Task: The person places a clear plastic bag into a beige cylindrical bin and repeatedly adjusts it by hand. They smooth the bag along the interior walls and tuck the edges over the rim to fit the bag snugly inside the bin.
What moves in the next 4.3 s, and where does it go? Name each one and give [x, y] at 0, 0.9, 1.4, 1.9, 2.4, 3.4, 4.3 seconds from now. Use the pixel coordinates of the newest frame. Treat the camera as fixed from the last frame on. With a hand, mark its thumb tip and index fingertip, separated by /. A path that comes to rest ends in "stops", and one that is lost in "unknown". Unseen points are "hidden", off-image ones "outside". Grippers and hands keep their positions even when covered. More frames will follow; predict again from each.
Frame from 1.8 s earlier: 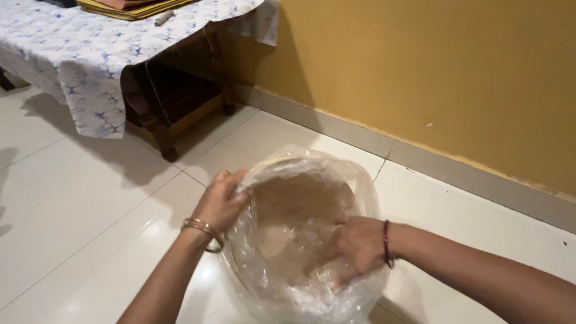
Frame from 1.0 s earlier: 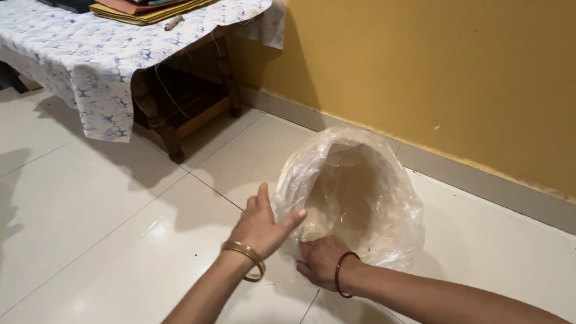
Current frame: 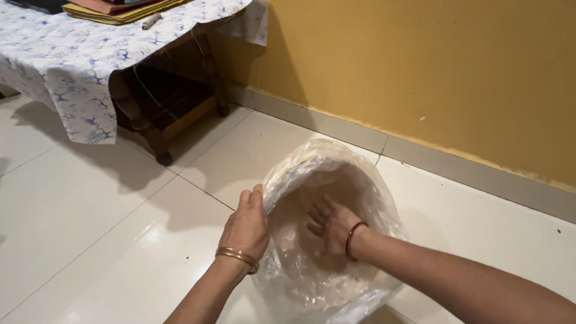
beige cylindrical bin: [328, 229] [334, 241] [331, 244] [315, 230] [315, 212] [337, 242] [329, 235]
clear plastic bag: [328, 232] [332, 242] [329, 243] [312, 236] [314, 213] [337, 242] [329, 235]
left hand: [260, 215]/[258, 189] [265, 217]/[268, 189] [260, 212]/[266, 189] [249, 197]/[251, 176] [256, 162]/[233, 148] [268, 222]/[275, 191] [258, 209]/[260, 179]
right hand: [319, 254]/[310, 225] [321, 259]/[318, 243] [308, 272]/[314, 260] [321, 269]/[332, 247] [360, 281]/[339, 263] [293, 257]/[298, 256] [277, 264]/[286, 265]

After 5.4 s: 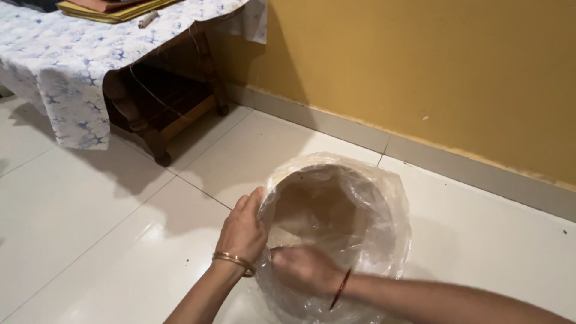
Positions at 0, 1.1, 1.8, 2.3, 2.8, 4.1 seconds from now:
beige cylindrical bin: [331, 238] [335, 233] [309, 226] [300, 222] stops
clear plastic bag: [331, 238] [336, 234] [308, 224] [298, 220] stops
left hand: [255, 218]/[261, 188] [264, 215]/[268, 184] [238, 230]/[236, 204] [210, 203]/[225, 216] [225, 201]/[216, 203] [230, 187]/[238, 160]
right hand: [275, 258]/[269, 263] [310, 224]/[312, 224] [313, 219]/[312, 219] [351, 167]/[358, 165] [352, 179]/[355, 177] [333, 160]/[317, 150]

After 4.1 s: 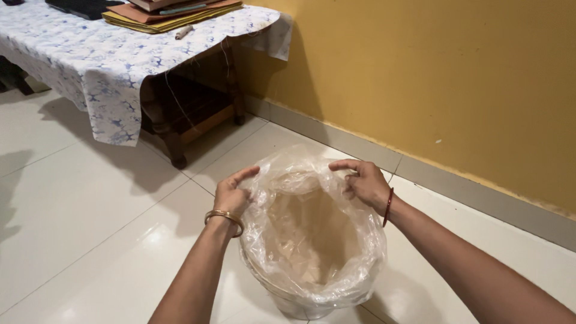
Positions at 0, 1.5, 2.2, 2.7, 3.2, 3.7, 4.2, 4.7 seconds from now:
beige cylindrical bin: [311, 238] [316, 242] [333, 248] [347, 256] [314, 258] [319, 269] [331, 275] [337, 276]
clear plastic bag: [311, 230] [315, 240] [335, 245] [347, 254] [314, 256] [319, 266] [331, 272] [337, 274]
left hand: [248, 194]/[258, 169] [247, 228]/[243, 216] [272, 205]/[265, 203] [284, 213]/[279, 206] [280, 203]/[271, 175] [268, 247]/[241, 220] [258, 231]/[264, 209] [267, 227]/[275, 207]
right hand: [348, 178]/[332, 168] [316, 232]/[313, 217] [308, 259]/[290, 234] [299, 277]/[286, 256] [305, 300]/[295, 271] outside/[294, 297] [278, 297]/[269, 267] [306, 289]/[288, 275]

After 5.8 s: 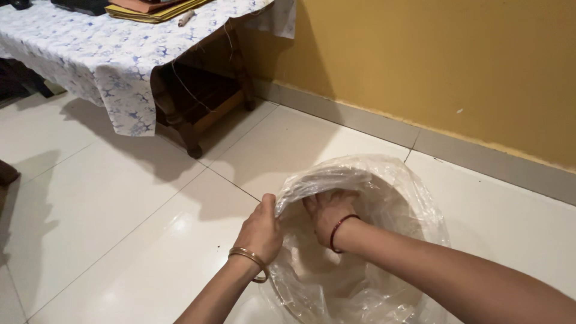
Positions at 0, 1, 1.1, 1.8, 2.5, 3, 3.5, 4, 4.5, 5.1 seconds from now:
beige cylindrical bin: [356, 245] [351, 229] [352, 229] [349, 238] [370, 237] [355, 232] [349, 239] [342, 233] [340, 219] [347, 223]
clear plastic bag: [356, 243] [349, 228] [352, 228] [349, 238] [371, 237] [356, 234] [350, 240] [342, 234] [342, 221] [347, 226]
left hand: [274, 219]/[272, 205] [295, 238]/[263, 245] [288, 222]/[255, 219] [267, 173]/[261, 169] [309, 188]/[310, 180] [288, 191]/[287, 180] [277, 197]/[276, 187] [269, 205]/[266, 202] [294, 235]/[274, 243] [268, 201]/[259, 201]
right hand: [319, 235]/[308, 193] [341, 226]/[326, 210] [339, 232]/[324, 215] [340, 253]/[326, 234] [319, 224]/[316, 198] [310, 242]/[302, 212] [291, 244]/[284, 212] [304, 259]/[287, 235] [328, 228]/[314, 216] [332, 240]/[321, 225]

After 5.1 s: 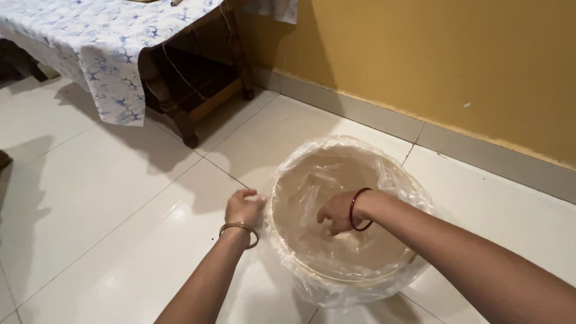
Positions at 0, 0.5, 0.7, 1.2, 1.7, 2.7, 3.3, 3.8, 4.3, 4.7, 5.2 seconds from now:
beige cylindrical bin: [347, 219] [353, 226] [377, 239] [387, 246] [378, 245] [363, 240] [382, 249] [367, 249] [343, 235] stops
clear plastic bag: [347, 221] [353, 230] [377, 240] [385, 248] [375, 247] [363, 240] [378, 252] [365, 250] [344, 238] [340, 237] [339, 232]
left hand: [266, 195]/[256, 194] [294, 187]/[284, 167] [299, 208]/[303, 188] [302, 221]/[304, 191] [293, 212]/[295, 197] [329, 190]/[308, 143] [330, 198]/[323, 183] [313, 178]/[301, 191] [279, 170]/[276, 181] [285, 157]/[283, 160] [293, 153]/[292, 158]
right hand: [332, 236]/[320, 220] [334, 247]/[315, 230] [343, 254]/[317, 236] [340, 254]/[327, 234] [345, 239]/[330, 216] [358, 258]/[350, 243] [356, 252]/[341, 231] [343, 260]/[337, 246] [375, 157]/[381, 157] [373, 153]/[368, 161] [371, 141]/[371, 146]

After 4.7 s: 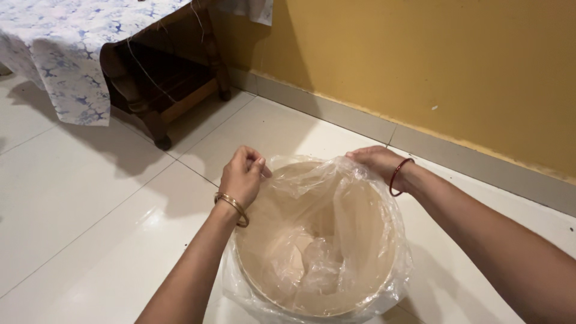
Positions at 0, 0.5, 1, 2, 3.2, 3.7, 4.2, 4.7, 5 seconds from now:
beige cylindrical bin: [315, 239] [315, 239] [315, 239] [315, 239] [315, 239] [324, 238] [328, 243] [324, 239] [322, 230]
clear plastic bag: [317, 239] [316, 234] [319, 239] [319, 237] [319, 236] [326, 240] [329, 244] [325, 242] [322, 232]
left hand: [261, 159]/[259, 162] [269, 155]/[268, 160] [280, 187]/[274, 176] [266, 162]/[273, 156] [278, 173]/[272, 173] [272, 174]/[266, 186] [261, 198]/[267, 203] [244, 228]/[263, 237] [237, 227]/[257, 233]
right hand: [349, 156]/[345, 163] [346, 143]/[346, 148] [342, 173]/[349, 173] [343, 170]/[352, 164] [333, 171]/[335, 159] [330, 162]/[329, 173] [347, 184]/[338, 185] [373, 199]/[361, 211] [391, 198]/[370, 206]

